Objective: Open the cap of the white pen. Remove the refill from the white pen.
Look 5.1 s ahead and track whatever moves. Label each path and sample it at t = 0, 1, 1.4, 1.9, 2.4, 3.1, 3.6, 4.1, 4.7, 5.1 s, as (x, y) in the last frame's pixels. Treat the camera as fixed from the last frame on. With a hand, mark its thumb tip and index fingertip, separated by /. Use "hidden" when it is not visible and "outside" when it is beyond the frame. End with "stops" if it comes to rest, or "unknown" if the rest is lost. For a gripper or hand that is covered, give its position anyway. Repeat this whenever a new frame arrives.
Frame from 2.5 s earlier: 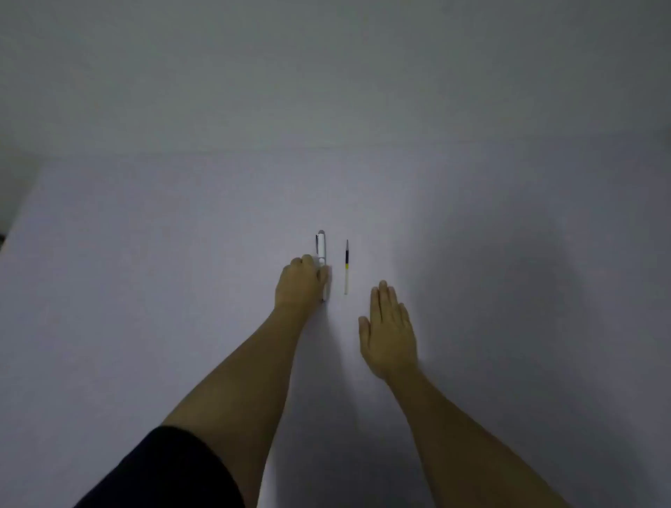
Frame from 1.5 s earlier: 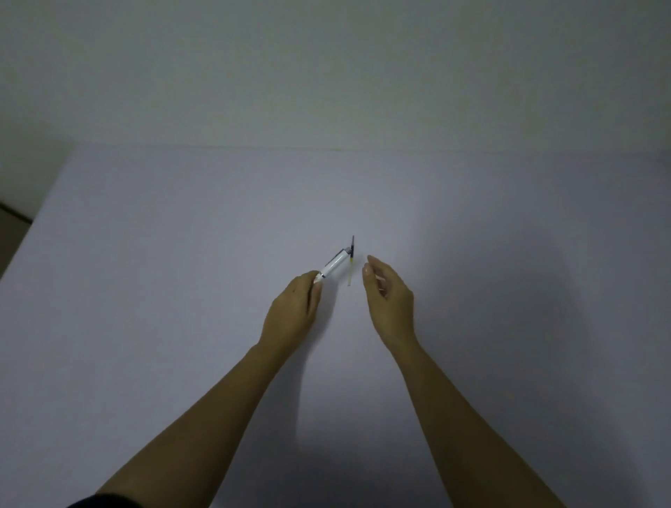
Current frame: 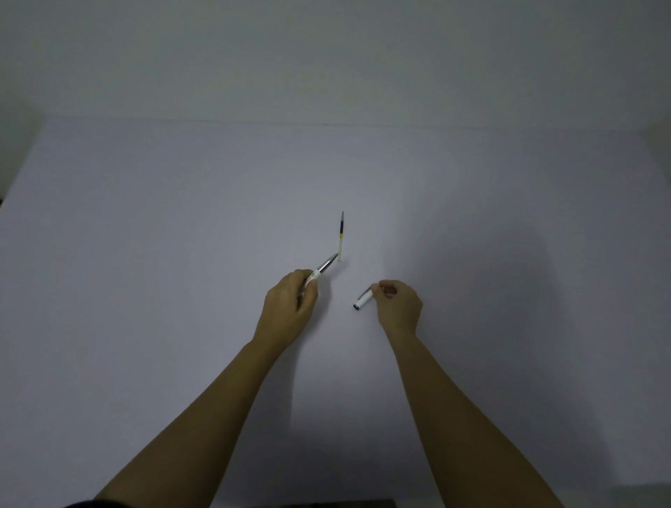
white pen barrel: (312, 279) (337, 287) (335, 297) (321, 301) (316, 303) (312, 296) (312, 291) (316, 289) (319, 286) (332, 294)
white pen cap with clip: (364, 299) (363, 342) stops
silver pen tip section: (328, 263) (366, 280) (363, 292) (351, 296) (347, 297) (351, 291) (352, 285) (350, 282) (358, 271) (352, 256)
left hand: (311, 279)/(317, 280) (332, 288)/(328, 299) (332, 302)/(326, 302) (319, 307)/(316, 302) (314, 310)/(311, 308) (308, 302)/(309, 301) (311, 297)/(311, 296) (312, 293)/(313, 295) (319, 292)/(319, 292) (346, 308)/(330, 304)
right hand: (378, 283)/(383, 285) (363, 282)/(360, 278) (362, 290)/(361, 292) (350, 287)/(351, 292) (346, 291)/(350, 295) (342, 303)/(344, 290) (338, 293)/(348, 278) (346, 270)/(353, 273) (354, 273)/(356, 269) (345, 266)/(344, 236)

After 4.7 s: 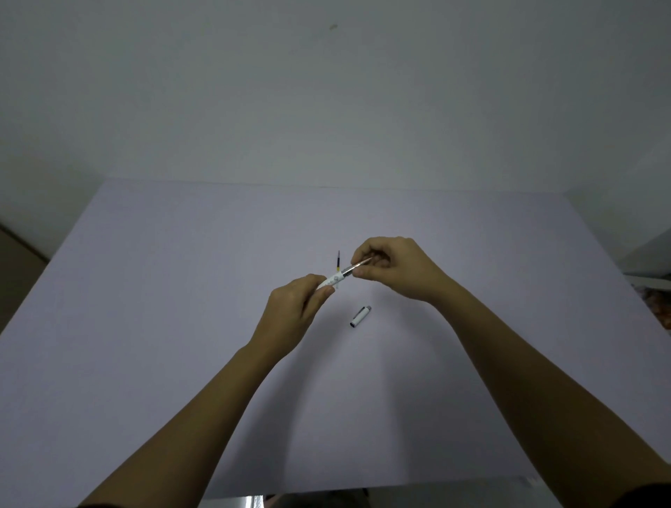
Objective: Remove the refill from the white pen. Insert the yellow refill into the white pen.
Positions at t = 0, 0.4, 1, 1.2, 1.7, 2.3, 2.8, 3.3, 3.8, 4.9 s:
white pen barrel: (328, 283) (337, 288) (337, 312) (336, 313) (332, 291) (335, 289) (336, 289) (337, 287) (314, 276) (308, 263)
silver pen tip section: (355, 267) (351, 256) (347, 271) (351, 251) (376, 313) (365, 323) stops
white pen refill: hidden hidden (343, 292) (342, 291) (336, 269) (339, 267) (340, 267) (342, 264) (356, 268) hidden
yellow pen refill: (339, 265) (339, 265) (339, 265) (339, 265) (339, 265) (339, 265) (339, 265) (339, 265) (339, 265) (326, 212)
left hand: (329, 286)/(328, 288) (347, 296)/(336, 295) (348, 310)/(340, 315) (344, 318)/(335, 323) (340, 293)/(334, 301) (342, 293)/(335, 303) (343, 292)/(336, 302) (344, 291)/(334, 298) (319, 280)/(312, 275) (313, 266)/(306, 265)
right hand: (353, 271)/(354, 267) (347, 262)/(346, 244) (345, 266)/(338, 257) (349, 249)/(344, 240) (375, 308)/(378, 311) (369, 316)/(374, 322) (378, 296)/(376, 298) (345, 247)/(340, 241) (356, 251)/(359, 251) (341, 258)/(345, 254)

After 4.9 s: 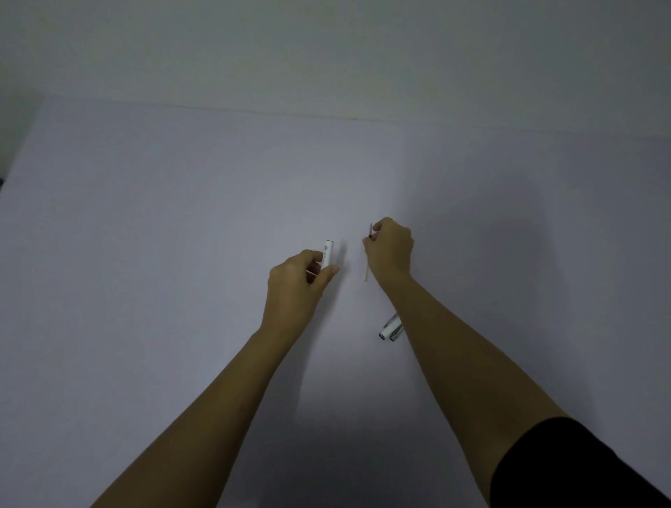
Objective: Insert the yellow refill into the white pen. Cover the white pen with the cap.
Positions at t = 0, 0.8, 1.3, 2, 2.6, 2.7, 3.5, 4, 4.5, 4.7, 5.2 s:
white pen barrel: (326, 257) (338, 255) (355, 268) (347, 268) (346, 275) (345, 280) (343, 290) (362, 300) (363, 299) (361, 293) (372, 294)
silver pen tip section: (396, 332) (396, 332) (396, 332) (396, 332) (396, 332) (396, 332) (420, 320) (455, 240) (442, 250) (428, 260) (423, 262)
yellow pen refill: (368, 252) (383, 198) (399, 206) (370, 250) (364, 252) (363, 256) (363, 270) (401, 292) (404, 294) (404, 290) hidden
left hand: (333, 263)/(322, 257) (339, 271)/(332, 269) (352, 285)/(341, 283) (350, 285)/(336, 285) (348, 293)/(334, 298) (348, 296)/(335, 301) (343, 309)/(333, 312) (356, 315)/(349, 308) (354, 315)/(345, 309) (352, 309)/(345, 301) (358, 309)/(352, 304)
right hand: (372, 237)/(377, 231) (387, 172)/(391, 162) (402, 170)/(407, 155) (381, 201)/(375, 205) (413, 317)/(425, 304) (405, 333)/(422, 316) (419, 318)/(424, 314) (467, 231)/(478, 219) (453, 234)/(461, 221) (438, 240)/(447, 226) (427, 247)/(423, 236)

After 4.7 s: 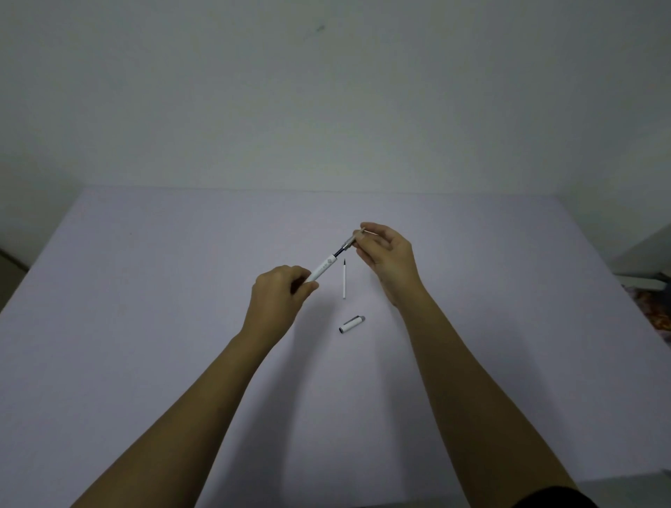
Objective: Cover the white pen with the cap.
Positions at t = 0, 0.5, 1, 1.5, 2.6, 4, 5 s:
silver pen tip section: (351, 241) (347, 240) (347, 241) (345, 239) (345, 238) (337, 234) (350, 239)
right hand: (357, 233)/(360, 225) (351, 236)/(347, 229) (352, 236)/(346, 231) (343, 231)/(339, 226) (340, 238)/(337, 237) (334, 231)/(326, 236) (347, 232)/(341, 234)

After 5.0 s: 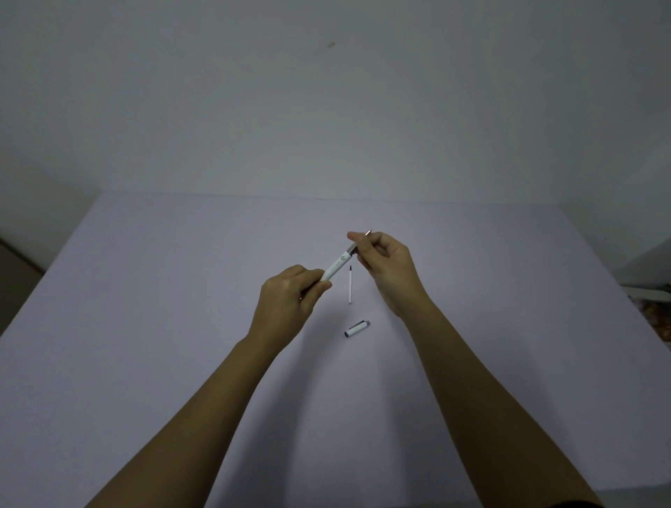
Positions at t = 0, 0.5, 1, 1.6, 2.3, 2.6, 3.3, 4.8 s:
white pen barrel: (333, 269) (329, 265) (331, 268) (330, 271) (334, 273) (334, 270) (328, 264) (319, 246)
silver pen tip section: (358, 243) (355, 242) (357, 244) (356, 246) (360, 248) (359, 248) (357, 244) (343, 221)
left hand: (325, 282)/(324, 276) (322, 278)/(319, 276) (321, 280)/(319, 277) (322, 284)/(319, 281) (325, 286)/(321, 281) (325, 285)/(322, 279) (320, 278)/(315, 272) (314, 256)/(311, 253)
right hand: (355, 237)/(349, 239) (360, 235)/(350, 237) (350, 239)/(348, 243) (354, 244)/(352, 239) (358, 245)/(351, 243) (360, 246)/(353, 235) (348, 236)/(351, 252) (369, 279)/(374, 282)

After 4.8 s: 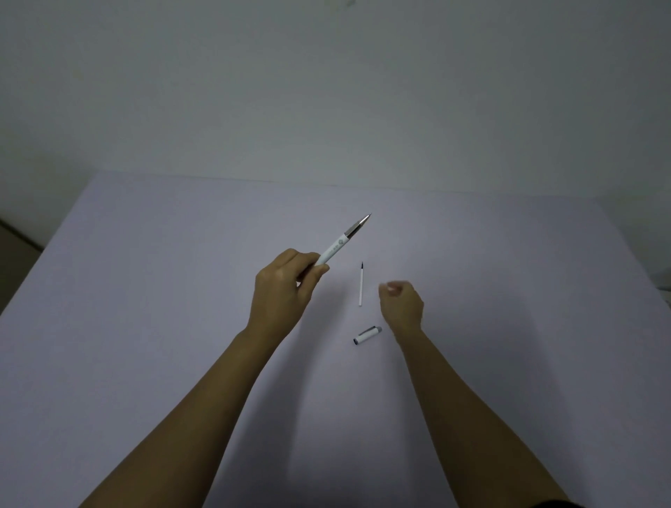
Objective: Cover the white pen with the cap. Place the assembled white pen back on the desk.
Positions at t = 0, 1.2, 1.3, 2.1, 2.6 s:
white pen barrel: (328, 253) (326, 277) (326, 278) (331, 278) (327, 292)
white pen cap with clip: (367, 335) (375, 230) (376, 231) (357, 251) (331, 268)
silver pen tip section: (358, 225) (349, 254) (349, 255) hidden hidden
left hand: (323, 265)/(319, 262) (318, 290)/(316, 290) (319, 289)/(316, 289) (324, 289)/(318, 291) (326, 298)/(324, 317)
right hand: (383, 285)/(388, 287) (383, 218)/(393, 216) (381, 218)/(391, 217) (363, 241)/(371, 235) (363, 332)/(375, 314)

